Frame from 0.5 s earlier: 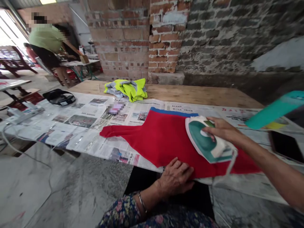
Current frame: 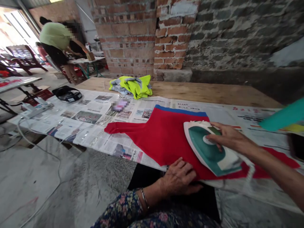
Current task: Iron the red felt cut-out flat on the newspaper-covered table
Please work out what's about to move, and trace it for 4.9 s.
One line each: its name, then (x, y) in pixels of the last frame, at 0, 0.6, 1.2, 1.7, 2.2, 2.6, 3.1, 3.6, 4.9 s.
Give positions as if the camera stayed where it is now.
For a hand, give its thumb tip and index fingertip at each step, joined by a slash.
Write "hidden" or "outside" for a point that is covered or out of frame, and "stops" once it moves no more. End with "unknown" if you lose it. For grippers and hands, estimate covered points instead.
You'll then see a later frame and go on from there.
white and teal iron: (211, 148) (176, 120) (168, 144) (164, 123) (174, 128) (171, 140) (165, 140) (165, 142) (148, 148)
red felt sweater cut-out with blue hem: (176, 138) (176, 138) (176, 138) (176, 138) (176, 138) (182, 139) (181, 137) (180, 136) (178, 136)
left hand: (201, 187)/(193, 175) (207, 191)/(194, 178) (208, 192)/(197, 183) (210, 193)/(198, 180) (140, 144)/(147, 134) (124, 133)/(129, 132) (117, 124)/(114, 122) (114, 120)/(117, 113) (156, 134)/(147, 140)
right hand: (204, 134)/(201, 125) (171, 112)/(170, 109) (160, 136)/(157, 125) (158, 116)/(161, 108) (168, 120)/(168, 112) (162, 130)/(163, 119) (155, 128)/(159, 118) (156, 129)/(159, 120) (179, 146)/(178, 135)

